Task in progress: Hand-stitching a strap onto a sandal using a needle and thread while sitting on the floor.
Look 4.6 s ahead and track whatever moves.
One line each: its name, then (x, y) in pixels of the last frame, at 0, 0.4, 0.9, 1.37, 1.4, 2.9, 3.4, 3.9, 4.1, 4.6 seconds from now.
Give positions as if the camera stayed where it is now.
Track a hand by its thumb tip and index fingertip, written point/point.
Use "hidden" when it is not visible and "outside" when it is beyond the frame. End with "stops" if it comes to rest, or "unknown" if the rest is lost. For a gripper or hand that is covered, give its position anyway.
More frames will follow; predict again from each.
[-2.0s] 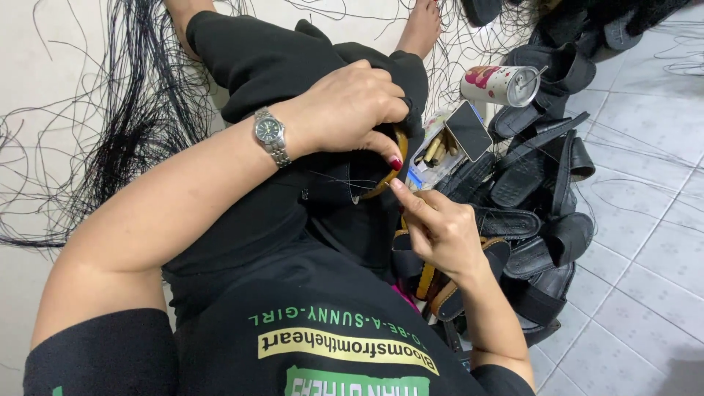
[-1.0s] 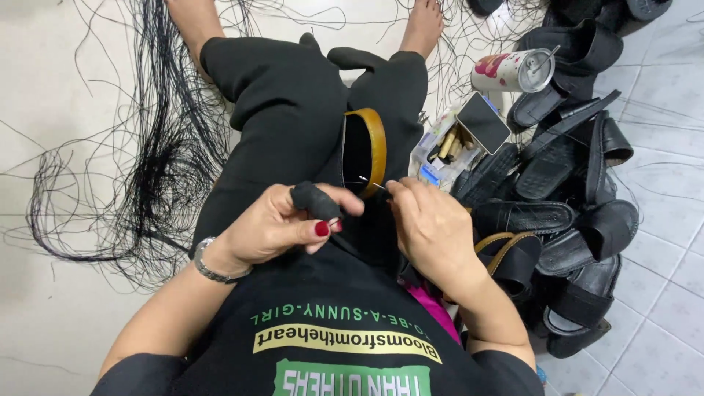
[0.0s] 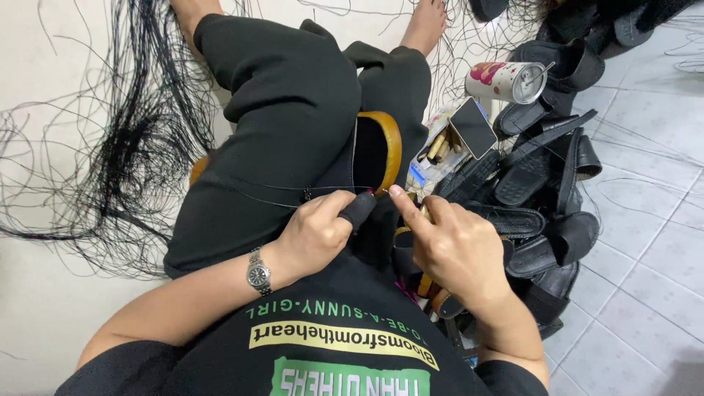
black sandal with tan sole: (374, 154) (376, 153) (380, 154) (378, 162) (378, 162) (378, 162) (378, 162) (378, 162) (387, 140) (385, 154)
wooden-handled stitching awl: (416, 207) (415, 203) (394, 194) (416, 213) (430, 218) (603, 263) (410, 214) (413, 199) (413, 176) (413, 251)
black stitching thread: (324, 189) (333, 191) (320, 188) (375, 203) (387, 205) (420, 202) (364, 203) (370, 187) (362, 186) (383, 210)
left hand: (351, 208)/(353, 209) (352, 206)/(347, 221) (360, 214)/(347, 225) (355, 218)/(363, 208) (352, 218)/(363, 205) (182, 78)/(180, 84) (350, 190)/(320, 203) (367, 171)/(327, 185) (380, 206)/(339, 198) (372, 213)/(336, 215)
right hand: (424, 219)/(395, 187) (424, 223)/(395, 188) (407, 203)/(388, 184) (435, 245)/(409, 200) (448, 260)/(414, 203) (642, 266)/(632, 264) (377, 199)/(378, 200) (382, 183)/(383, 188) (379, 158)/(396, 141) (391, 247)/(388, 239)

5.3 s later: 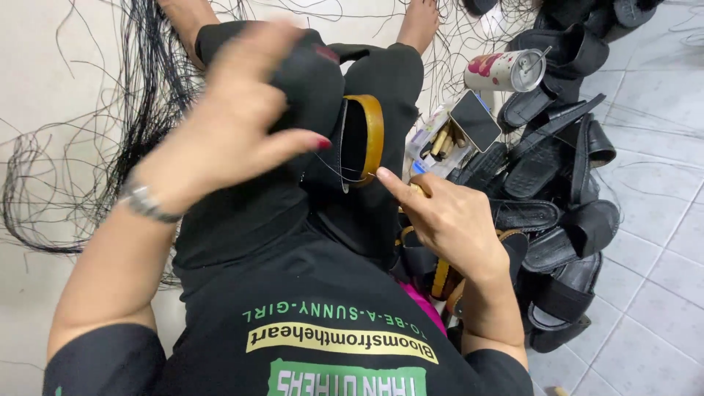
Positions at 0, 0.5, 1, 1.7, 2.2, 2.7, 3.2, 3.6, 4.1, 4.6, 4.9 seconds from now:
black sandal with tan sole: (357, 141) (361, 156) (363, 156) (363, 136) (363, 136) (363, 136) (366, 132) (370, 141) (366, 130) stops
wooden-handled stitching awl: (411, 189) (410, 191) (392, 177) (383, 176) (378, 177) (422, 213) (426, 206) (441, 195) (361, 220) (565, 179) (406, 183)
black stitching thread: (332, 168) (347, 168) (347, 168) (348, 182) (356, 174) (380, 193) (375, 186) (390, 185) (341, 185) (342, 158) (364, 173)
left hand: (320, 143)/(273, 115) (388, 142)/(364, 110) (389, 143)/(363, 109) (342, 191)/(317, 197) (337, 195)/(348, 187) (340, 185)/(354, 136) (362, 173)/(359, 135) (371, 182)/(361, 160) (343, 195)/(327, 192) (310, 172)/(305, 146) (353, 203)/(326, 213)
right hand: (408, 203)/(383, 169) (408, 200)/(388, 163) (404, 200)/(387, 170) (382, 184)/(388, 169) (375, 186)/(384, 171) (423, 229)/(420, 187) (381, 208)/(385, 204) (413, 180)/(428, 202) (346, 184)/(339, 176) (538, 151)/(546, 128) (376, 174)/(380, 166)

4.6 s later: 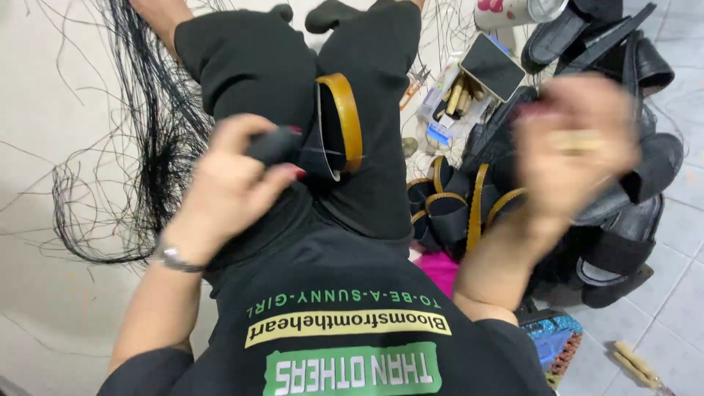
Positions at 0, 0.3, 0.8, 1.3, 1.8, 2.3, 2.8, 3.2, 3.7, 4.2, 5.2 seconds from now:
black sandal with tan sole: (336, 126) (336, 126) (336, 126) (329, 108) (341, 124) (341, 124) (353, 120) (352, 119) (342, 121) (331, 120) (337, 117)
wooden-handled stitching awl: (574, 142) (390, 170) (396, 161) (359, 160) (425, 241) (409, 160) (410, 163) (402, 168) (365, 164) (356, 164) (411, 195)
black stitching thread: (324, 152) (346, 165) (346, 158) (326, 162) (270, 141) (329, 132) (349, 140) (343, 145) (336, 150) (309, 162) (376, 172)
left hand: (292, 172)/(282, 147) (330, 201)/(305, 215) (335, 135)/(297, 161) (333, 151)/(299, 165) (178, 151)/(190, 128) (328, 181)/(294, 129) (358, 156)/(328, 133) (350, 162)/(343, 123) (332, 157)/(326, 90) (282, 186)/(263, 164) (329, 177)/(338, 149)
right hand: (539, 113)/(544, 85) (357, 165)/(361, 156) (360, 150)/(364, 160) (338, 134)/(349, 101) (411, 257)/(381, 232) (403, 171)/(370, 142) (411, 172)/(378, 133) (403, 183)/(372, 139) (373, 177)/(366, 153) (362, 176)/(361, 158) (452, 232)/(417, 179)

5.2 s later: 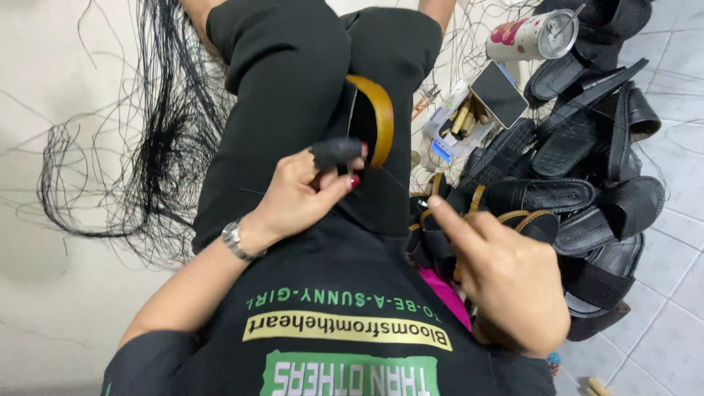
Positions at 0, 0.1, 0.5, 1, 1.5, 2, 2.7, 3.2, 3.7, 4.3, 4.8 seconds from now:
black sandal with tan sole: (367, 123) (372, 122) (378, 125) (382, 126) (372, 114) (372, 114) (372, 114) (372, 114) (372, 114) (372, 114) (379, 113)
wooden-handled stitching awl: (431, 209) (433, 209) (430, 199) (454, 182) (400, 183) (557, 174) (403, 173) (407, 163) (414, 214) (427, 165) (427, 167)
black stitching thread: (394, 183) (391, 183) (380, 178) (403, 168) (354, 161) (295, 111) (354, 161) (364, 151) (362, 186) (321, 106) (242, 138)
left hand: (348, 182)/(361, 155) (346, 170)/(356, 123) (366, 166)/(363, 119) (383, 168)/(374, 138) (340, 180)/(338, 171) (185, 69)/(156, 46) (346, 158)/(322, 172) (362, 133)/(322, 150) (364, 175)/(321, 165) (256, 103)/outside (375, 155)/(348, 135)
right hand: (468, 250)/(440, 194) (415, 224)/(425, 178) (390, 194)/(391, 193) (427, 176)/(430, 182) (379, 174)/(376, 155) (590, 149)/(558, 142) (370, 165)/(375, 167) (375, 148)/(378, 155) (384, 209)/(384, 209) (417, 174)/(398, 142) (429, 186)/(404, 138)

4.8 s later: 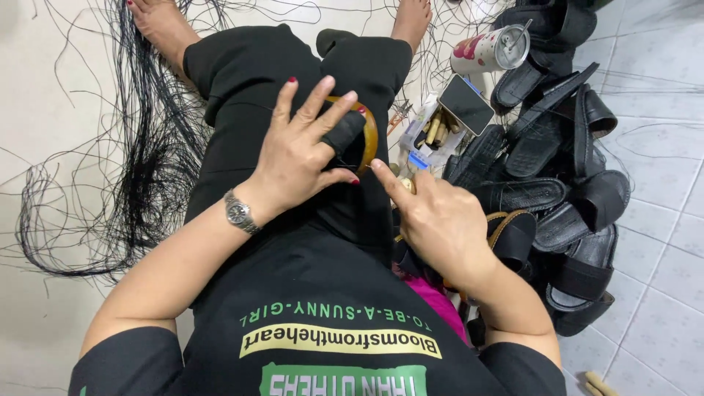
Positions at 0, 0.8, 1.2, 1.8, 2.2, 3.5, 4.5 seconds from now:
black sandal with tan sole: (354, 137) (349, 146) (347, 145) (347, 145) (347, 145) (340, 145) (314, 133)
wooden-handled stitching awl: (404, 184) (386, 179) (367, 179) (372, 185) (369, 188) (416, 198) (403, 170)
black stitching thread: (225, 171) (302, 176) (337, 179) (334, 179) (342, 187) (370, 184) (275, 139)
left hand: (355, 175)/(327, 160) (356, 184)/(333, 149) (328, 193)/(311, 188) (335, 216)/(316, 220) (331, 186)/(329, 168) (347, 179)/(340, 158) (235, 131)/(219, 121)
right hand: (407, 201)/(379, 159) (386, 189)/(361, 171) (380, 196)/(363, 168) (380, 195)/(379, 180) (382, 199)/(374, 185) (389, 195)/(388, 200) (397, 137)/(403, 129)

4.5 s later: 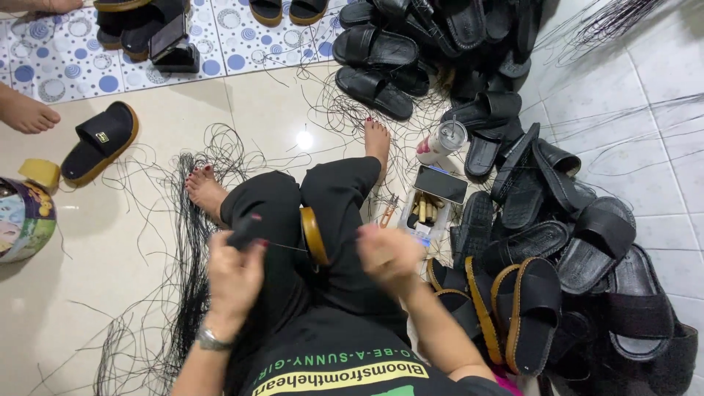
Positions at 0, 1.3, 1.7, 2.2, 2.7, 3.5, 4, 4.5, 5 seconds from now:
black sandal with tan sole: (312, 236) (309, 214) (318, 226) (329, 232) (329, 232) (329, 232) (329, 232) (329, 232) (339, 228)
wooden-handled stitching awl: (387, 253) (323, 226) (349, 248) (373, 264) (379, 272) (386, 288) (376, 265) (372, 263) (382, 264)
black stitching thread: (288, 247) hidden (320, 257) (335, 263) (343, 265) (290, 259) (305, 268) (282, 268) (342, 255)
left hand: (259, 247)/(248, 242) (330, 253)/(315, 255) (313, 275)/(307, 256) (325, 264)/(307, 276) (335, 253)/(307, 268) (188, 259)/(180, 261) (151, 238)/(126, 244) (209, 231)/(173, 247) (341, 262)/(325, 246)
right hand: (377, 228)/(380, 222) (320, 223)/(315, 202) (331, 257)/(341, 235) (348, 264)/(349, 262) (352, 267)/(352, 271) (385, 307)/(360, 287) (374, 273)/(348, 251) (372, 273)/(347, 248) (384, 276)/(358, 246)

